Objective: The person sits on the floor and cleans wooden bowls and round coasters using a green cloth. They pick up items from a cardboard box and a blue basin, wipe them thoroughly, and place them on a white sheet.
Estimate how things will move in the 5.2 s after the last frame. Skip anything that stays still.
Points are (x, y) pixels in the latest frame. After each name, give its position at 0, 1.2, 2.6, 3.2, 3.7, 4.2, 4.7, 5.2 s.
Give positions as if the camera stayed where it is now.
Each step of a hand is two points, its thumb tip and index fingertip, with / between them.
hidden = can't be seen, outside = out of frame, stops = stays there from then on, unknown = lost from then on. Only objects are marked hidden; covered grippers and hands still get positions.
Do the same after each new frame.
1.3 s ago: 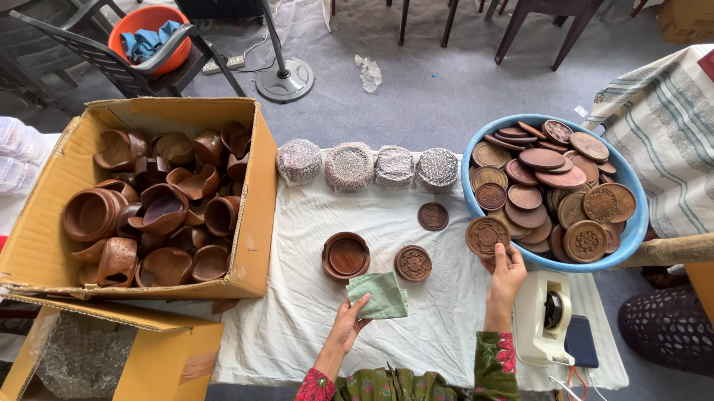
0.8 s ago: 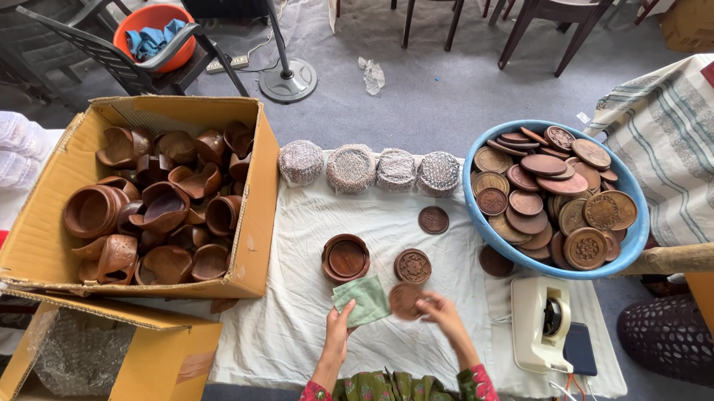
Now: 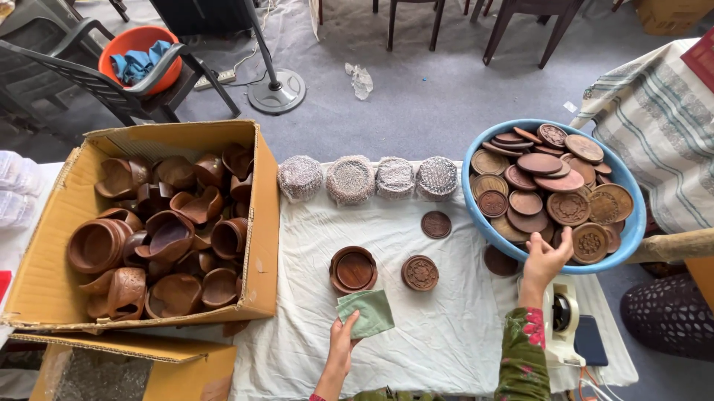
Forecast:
green cloth: (366, 313) (396, 306) (398, 290) (401, 288) (406, 289) (406, 289) (422, 293) (436, 300)
reddish-brown round wooden coaster: (528, 218) (425, 279) (395, 299) (400, 306) (408, 312) (405, 311) (420, 323) (386, 300)
left hand: (355, 312)/(359, 309) (381, 302)/(388, 297) (380, 285)/(400, 280) (369, 291)/(400, 277) (379, 297)/(408, 289) (386, 298)/(405, 288) (422, 318)/(425, 300) (370, 296)/(374, 290)
right hand: (539, 233)/(570, 229) (430, 301)/(425, 293) (394, 315)/(400, 292) (404, 296)/(409, 266) (407, 294)/(416, 266) (410, 302)/(416, 272) (439, 286)/(424, 286) (449, 288)/(436, 293)

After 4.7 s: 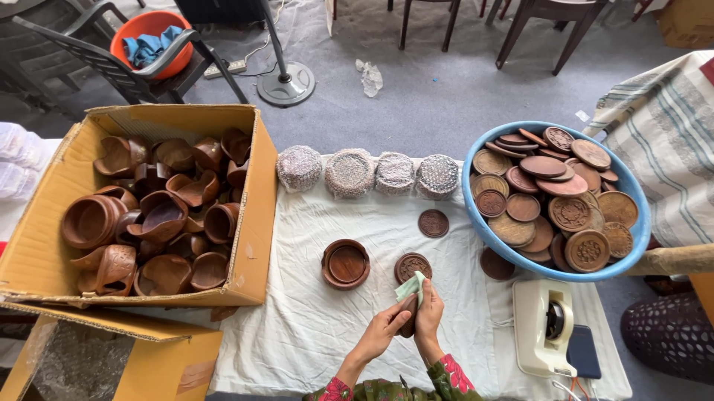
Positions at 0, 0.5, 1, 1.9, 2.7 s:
green cloth: (411, 287) (426, 296) (426, 302) (520, 173) (565, 153)
reddish-brown round wooden coaster: (406, 316) (375, 292) (345, 260) (346, 252) (346, 252)
smooth pinkish-brown wooden coaster: (543, 166) (543, 166) (543, 166) (539, 155) (556, 144)
left hand: (407, 311)/(412, 294) (359, 287)/(364, 282) (343, 269)/(337, 259) (351, 284)/(350, 272) (351, 283)/(354, 279)
right hand: (429, 281)/(414, 280) (440, 285)/(427, 289) (439, 289)/(425, 293) (515, 173)/(521, 164) (556, 160)/(572, 151)

